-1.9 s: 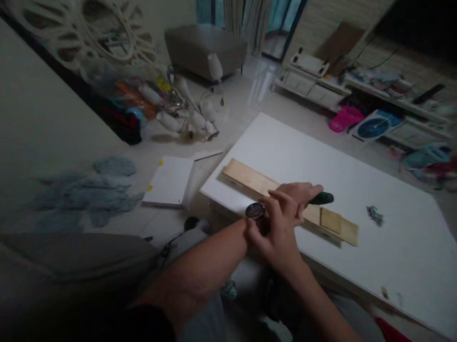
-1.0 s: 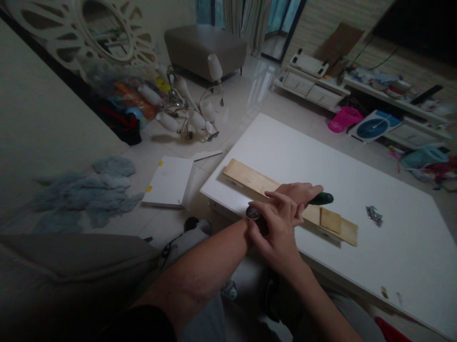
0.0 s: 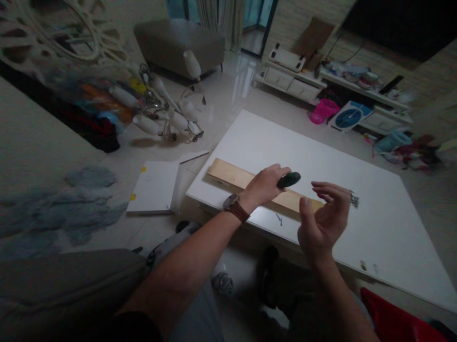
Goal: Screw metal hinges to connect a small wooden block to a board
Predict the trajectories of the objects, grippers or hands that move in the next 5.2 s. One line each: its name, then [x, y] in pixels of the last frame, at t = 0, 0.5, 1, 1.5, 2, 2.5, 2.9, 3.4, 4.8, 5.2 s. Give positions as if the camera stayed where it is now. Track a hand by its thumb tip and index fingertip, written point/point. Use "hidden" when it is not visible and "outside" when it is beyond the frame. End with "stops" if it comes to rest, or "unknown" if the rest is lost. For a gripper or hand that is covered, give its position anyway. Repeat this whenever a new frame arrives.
green-handled screwdriver: [288, 181] [285, 183] [328, 195] [377, 232] [401, 248] [345, 250] [387, 255] [356, 237] [300, 216] [289, 214]
small wooden block: [316, 211] [316, 211] [316, 211] [310, 211] [305, 212] [297, 213] [266, 205] [253, 210] [275, 221] [272, 218]
left hand: [287, 188]/[293, 184] [288, 190]/[290, 178] [306, 193]/[303, 179] [308, 226]/[319, 210] [311, 220]/[312, 214] [288, 217]/[300, 209] [256, 209]/[272, 205] [246, 205]/[263, 208] [264, 225]/[284, 208] unknown
right hand: [292, 203]/[304, 194] [278, 197]/[282, 184] [314, 194]/[319, 187] [374, 220]/[365, 226] [403, 237]/[386, 247] [351, 237]/[339, 249] [368, 235]/[380, 253] [344, 249]/[346, 234] [287, 224]/[282, 219] [280, 222]/[280, 217]

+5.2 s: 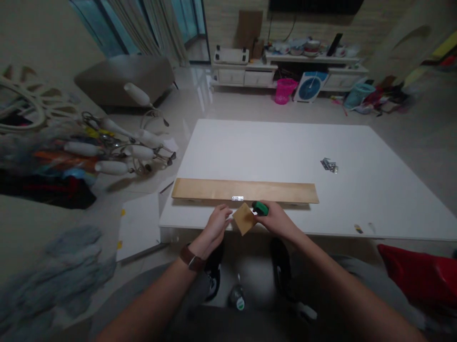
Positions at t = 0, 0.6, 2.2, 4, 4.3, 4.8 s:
green-handled screwdriver: [261, 208] [261, 216] [256, 218] [284, 196] stops
right hand: [255, 219]/[253, 214] [264, 226]/[258, 220] [250, 224]/[248, 219] [276, 196]/[277, 191] stops

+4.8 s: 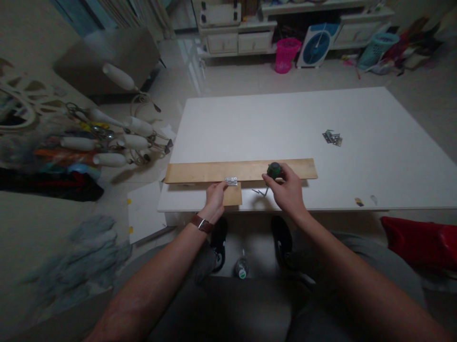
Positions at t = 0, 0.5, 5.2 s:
green-handled screwdriver: [273, 173] [280, 169] [251, 162]
small dark screw: [264, 195] [266, 192] [228, 187]
right hand: [264, 175]/[268, 169] [269, 170]/[275, 166] [238, 165]/[246, 153]

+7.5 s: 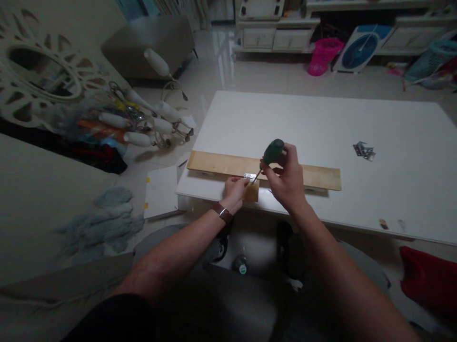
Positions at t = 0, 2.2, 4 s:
right hand: [261, 166]/[270, 146] [258, 168]/[261, 154] [257, 169]/[260, 158]

